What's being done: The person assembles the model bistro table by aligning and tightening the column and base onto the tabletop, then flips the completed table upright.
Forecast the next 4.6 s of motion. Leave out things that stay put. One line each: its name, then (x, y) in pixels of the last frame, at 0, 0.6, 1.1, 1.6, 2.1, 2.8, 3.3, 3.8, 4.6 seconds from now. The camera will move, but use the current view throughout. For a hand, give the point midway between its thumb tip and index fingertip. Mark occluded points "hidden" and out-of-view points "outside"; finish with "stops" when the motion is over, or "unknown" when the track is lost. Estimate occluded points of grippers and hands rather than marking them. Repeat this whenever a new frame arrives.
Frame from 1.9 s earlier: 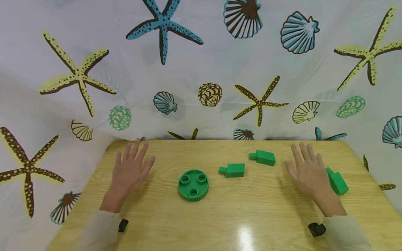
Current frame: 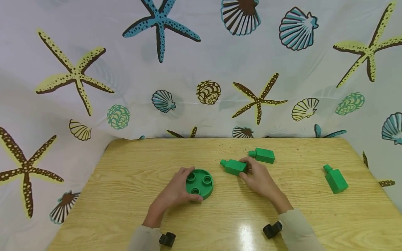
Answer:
round green tabletop with three sockets: (199, 184) (207, 184) (209, 185) (209, 185) (210, 184) (212, 186) stops
green block leg with threaded tip: (234, 167) (241, 165) (236, 170) (232, 173) (230, 176) (227, 179) (225, 182) (225, 184) (222, 185)
left hand: (189, 176) (195, 177) (196, 177) stops
right hand: (225, 163) (231, 157) (228, 161) (222, 166) (220, 167) (215, 170) (213, 171) (213, 174) (212, 176)

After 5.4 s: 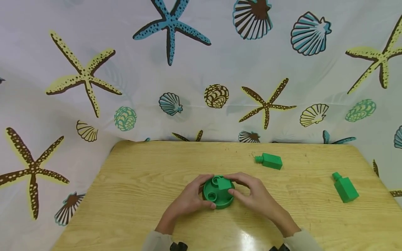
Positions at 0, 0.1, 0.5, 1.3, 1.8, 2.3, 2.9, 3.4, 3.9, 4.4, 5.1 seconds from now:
round green tabletop with three sockets: (219, 192) (219, 193) (218, 192) (219, 192) (219, 192) (219, 192) (219, 191) (219, 192) (221, 192) (220, 190) (222, 184)
green block leg with threaded tip: (224, 188) (224, 187) (226, 188) (230, 185) (232, 187) (233, 189) (232, 189) (232, 190) (232, 189) (231, 190) (222, 189)
left hand: (204, 182) (204, 183) (204, 182) (203, 183) (204, 183) (204, 183) (204, 182) (208, 179) (222, 180) (222, 182) (211, 180)
right hand: (214, 177) (213, 177) (211, 177) (218, 175) (223, 179) (218, 181) (218, 182) (227, 171) (253, 156) (255, 157) (257, 157)

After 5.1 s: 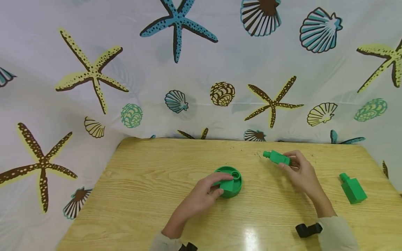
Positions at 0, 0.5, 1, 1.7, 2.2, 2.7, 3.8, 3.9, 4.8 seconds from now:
green block leg with threaded tip: (227, 187) (222, 184) (219, 181) stops
green block leg with threaded tip: (278, 158) (273, 162) (264, 165) (250, 174) (245, 177) (244, 179) (241, 181) (241, 181) (237, 178)
left hand: (216, 178) (216, 179) (211, 172) stops
right hand: (262, 156) (258, 156) (252, 157) (237, 164) (230, 169) (228, 173) (233, 173) (231, 173) (224, 171)

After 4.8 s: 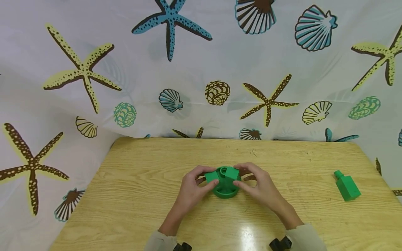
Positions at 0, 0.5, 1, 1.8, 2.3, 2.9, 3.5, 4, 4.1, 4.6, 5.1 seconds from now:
green block leg with threaded tip: (214, 179) (214, 180) (214, 179) (213, 179) (213, 179) (211, 178) (211, 178) (210, 173) (210, 171) (215, 160) (217, 158)
green block leg with threaded tip: (232, 177) (235, 176) (239, 178) (238, 180) (238, 181) (237, 181) (238, 180) (236, 182) (234, 181) (223, 180) (219, 179)
green block leg with threaded tip: (347, 187) (347, 187) (347, 187) (347, 187) (347, 187) (347, 187) (347, 187) (347, 188) (347, 187) (333, 168) (308, 159)
left hand: (205, 170) (205, 171) (205, 171) (205, 171) (204, 170) (223, 174) (228, 172) (224, 174) (222, 174) (214, 173) (213, 174)
right hand: (220, 170) (222, 168) (226, 170) (221, 175) (221, 174) (265, 168) (320, 173) (326, 181) (326, 180) (311, 166) (290, 154)

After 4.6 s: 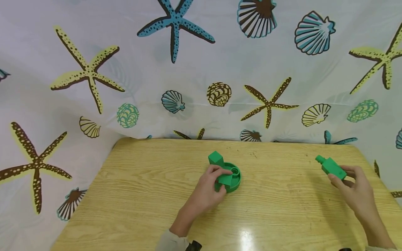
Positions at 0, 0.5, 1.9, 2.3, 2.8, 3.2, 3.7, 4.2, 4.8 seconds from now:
green block leg with threaded tip: (216, 160) (219, 159) (226, 160) stops
green block leg with threaded tip: (225, 181) (221, 179) (216, 175) stops
green block leg with threaded tip: (332, 168) (308, 158) (260, 159) (250, 165) (244, 169) (243, 169) (242, 170) (240, 173) (237, 175)
left hand: (215, 174) (214, 174) (207, 166) stops
right hand: (311, 166) (290, 155) (245, 153) (236, 158) (230, 162) (229, 163) (227, 164) (225, 167) (225, 169)

